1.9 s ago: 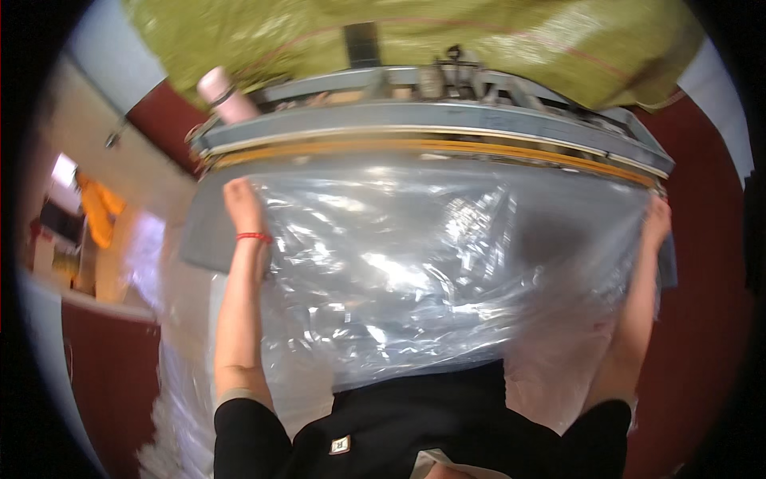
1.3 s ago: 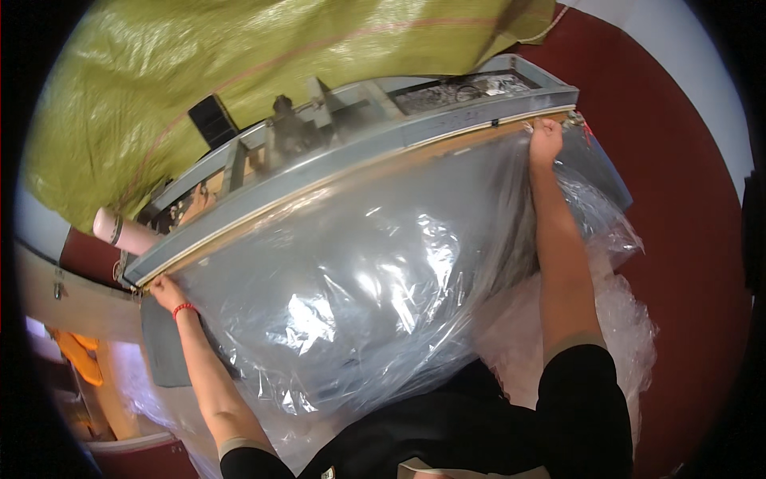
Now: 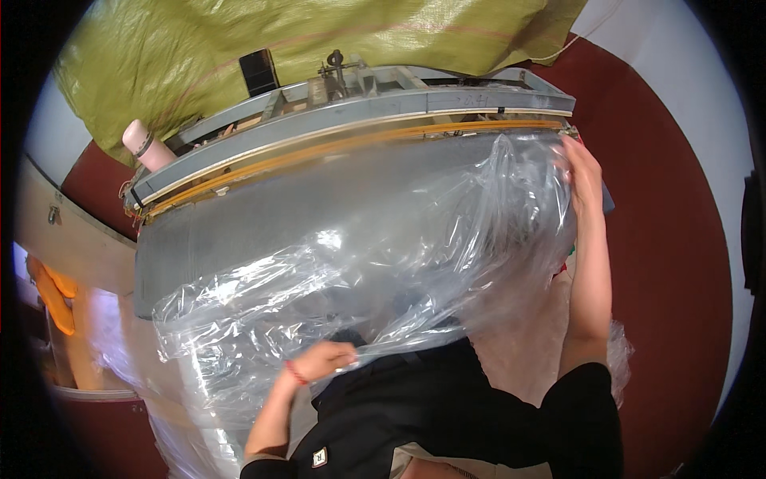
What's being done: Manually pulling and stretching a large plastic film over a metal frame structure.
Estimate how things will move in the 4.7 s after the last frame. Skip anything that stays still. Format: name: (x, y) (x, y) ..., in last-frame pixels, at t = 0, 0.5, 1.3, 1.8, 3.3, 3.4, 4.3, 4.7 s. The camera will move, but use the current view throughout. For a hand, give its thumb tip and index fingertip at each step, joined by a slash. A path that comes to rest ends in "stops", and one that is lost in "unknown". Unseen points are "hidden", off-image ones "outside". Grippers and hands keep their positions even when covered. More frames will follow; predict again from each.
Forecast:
large clear plastic film: (377, 269) (329, 250) (349, 260) (335, 271) (397, 241) (408, 242) (419, 238) (431, 250)
left hand: (354, 362)/(353, 361) (121, 294)/(114, 276) (297, 188)/(284, 191) (303, 248)/(300, 246) (184, 208)/(181, 212) (209, 199)/(208, 205) (521, 299)/(525, 273) (511, 362)/(521, 358)
right hand: (569, 146)/(563, 140) (353, 127)/(368, 147) (319, 200)/(314, 194) (323, 189)/(316, 180) (583, 162)/(586, 165) (583, 163)/(586, 165) (583, 162)/(582, 167) (586, 165)/(582, 172)

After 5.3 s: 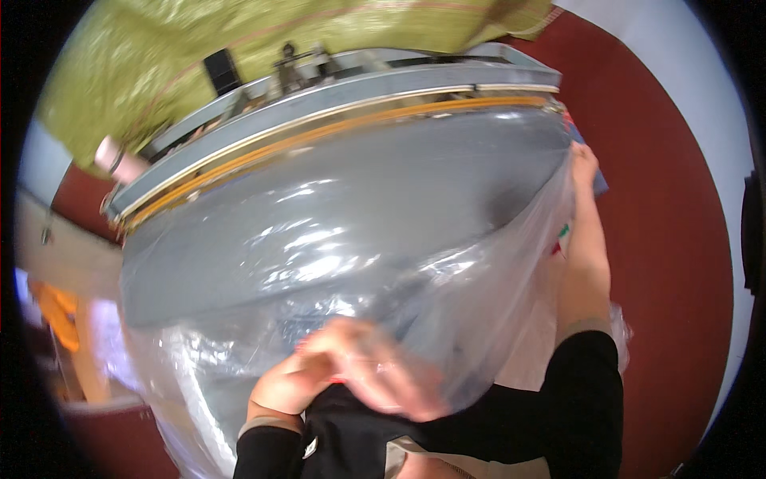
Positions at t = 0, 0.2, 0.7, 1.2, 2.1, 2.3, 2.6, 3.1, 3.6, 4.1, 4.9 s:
large clear plastic film: (365, 269) (331, 299) (291, 290) (305, 271) (302, 266) (313, 263) (348, 235) (355, 221) (342, 233) (282, 274) (343, 306)
left hand: (268, 359)/(346, 395) (142, 386)/(147, 369) (113, 368)/(116, 365) (204, 279)/(193, 253) (186, 230)/(178, 229) (187, 228)/(182, 228) (149, 228)/(153, 231) (144, 215)/(147, 222) (145, 223)/(145, 223) (157, 276)/(154, 274) (211, 394)/(209, 386)
right hand: (571, 143)/(570, 144) (574, 144)/(573, 144) (578, 141)/(577, 145) (576, 141)/(576, 145) (610, 157)/(602, 159) (611, 154)/(606, 154) (561, 112)/(561, 113) (528, 100)/(530, 105) (530, 97)/(526, 103) (392, 112)/(397, 89) (599, 150)/(600, 153)

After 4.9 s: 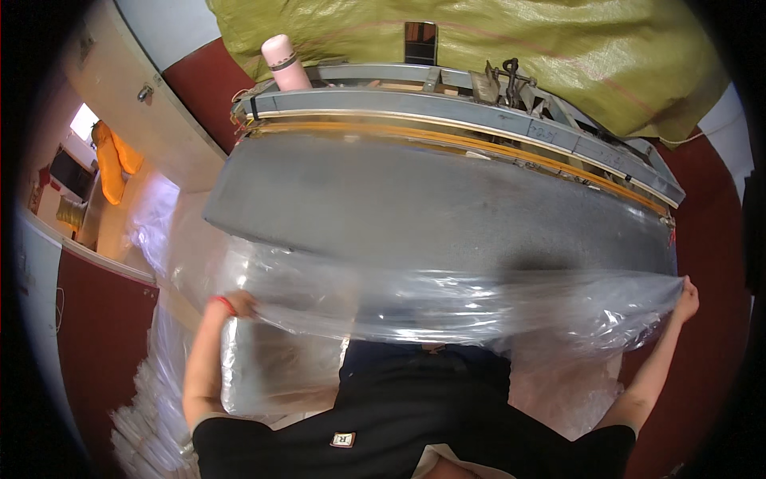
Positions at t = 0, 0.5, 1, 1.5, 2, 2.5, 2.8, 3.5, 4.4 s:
large clear plastic film: (449, 305) (495, 258) (494, 273) (529, 277) (446, 287) (401, 262) (419, 254) (429, 265) (470, 261)
left hand: (253, 315)/(254, 307) (280, 165)/(271, 151) (413, 163)/(414, 169) (540, 380)/(553, 381) (388, 343)/(390, 315) (110, 157)/(109, 155) (262, 184)/(265, 162) (332, 190)/(328, 178) (296, 140)/(298, 146)
right hand: (687, 278)/(686, 281) (673, 282)/(674, 286) (674, 282)/(675, 285) (673, 278)/(674, 280) (675, 274)/(678, 277) (673, 269)/(675, 275) (676, 273)/(678, 280) (679, 275)/(679, 281) (692, 255)/(689, 255)

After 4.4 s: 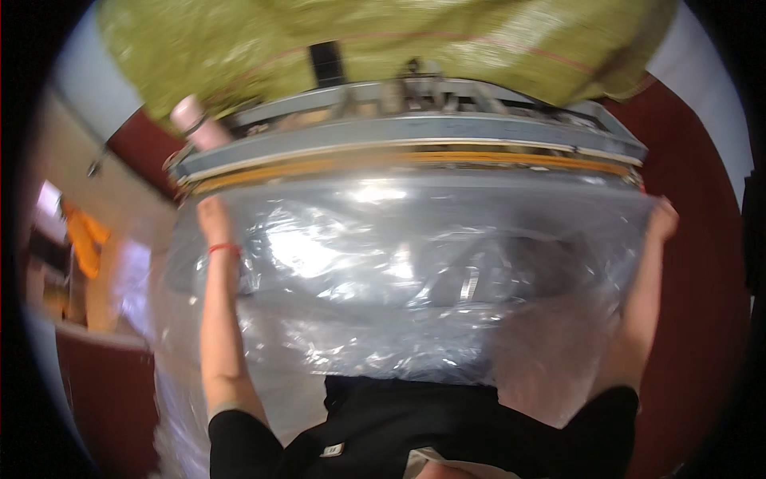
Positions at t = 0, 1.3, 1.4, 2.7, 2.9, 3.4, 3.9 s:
large clear plastic film: (425, 275) (415, 269) (407, 270) (424, 305) (448, 297) (471, 293) (485, 294)
left hand: (242, 184)/(246, 190) (225, 208)/(225, 206) (228, 210)/(228, 208) (184, 205)/(178, 200) (229, 216)/(219, 203) (439, 280)/(451, 268) (458, 374)/(483, 369)
right hand: (678, 215)/(674, 216) (675, 208)/(678, 208) (668, 199)/(674, 196) (675, 257)/(675, 262) stops

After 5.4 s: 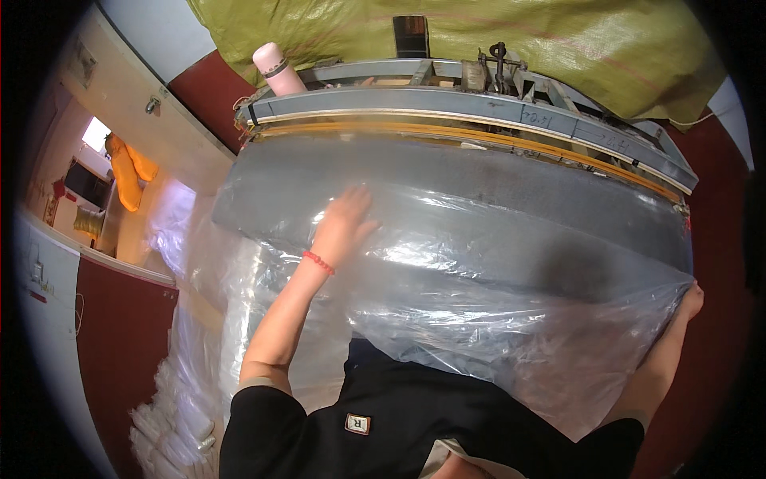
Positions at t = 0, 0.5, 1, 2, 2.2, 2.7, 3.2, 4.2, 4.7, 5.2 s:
large clear plastic film: (443, 275) (460, 278) (492, 242) (487, 254) (469, 267) (434, 295) (425, 280) (470, 269) (514, 276) (482, 312)
left hand: (374, 221)/(368, 197) (354, 184)/(350, 181) (291, 128)/(292, 136) (335, 150)/(340, 159) (392, 168)/(394, 177) (394, 200)/(385, 200) (345, 270)/(342, 268) (236, 170)/(231, 169) (571, 349)/(579, 331) (149, 311)/(155, 315)
right hand: (697, 283)/(698, 286) (718, 294)/(715, 292) (666, 195)/(666, 201) (706, 251)/(709, 256) (690, 206)/(695, 199) (422, 203)/(414, 189) (531, 163)/(529, 162) (687, 262)/(686, 266) stops

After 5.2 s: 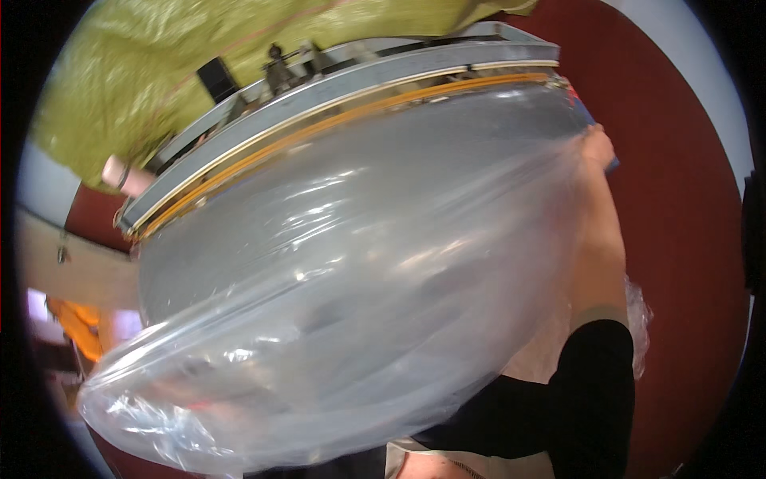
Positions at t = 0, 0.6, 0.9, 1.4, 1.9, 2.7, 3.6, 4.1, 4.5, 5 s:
large clear plastic film: (365, 293) (324, 281) (295, 267) (327, 253) (337, 257) (369, 218) (347, 236) (315, 268) (346, 271) (349, 275)
left hand: (153, 425)/(159, 426) (150, 338)/(153, 330) (96, 259)/(90, 258) (231, 256)/(217, 230) (223, 216)/(216, 223) (173, 218)/(177, 224) (164, 225)/(162, 226) (184, 309)/(179, 300) (260, 354)/(264, 348) (262, 347)/(257, 343)
right hand: (592, 126)/(595, 132) (604, 130)/(609, 136) (598, 126)/(603, 132) (604, 129)/(608, 135) (655, 140)/(648, 136) (543, 81)/(543, 86) (414, 61)/(416, 53) (487, 125)/(494, 127) (563, 133)/(571, 139) (563, 134)/(571, 140)

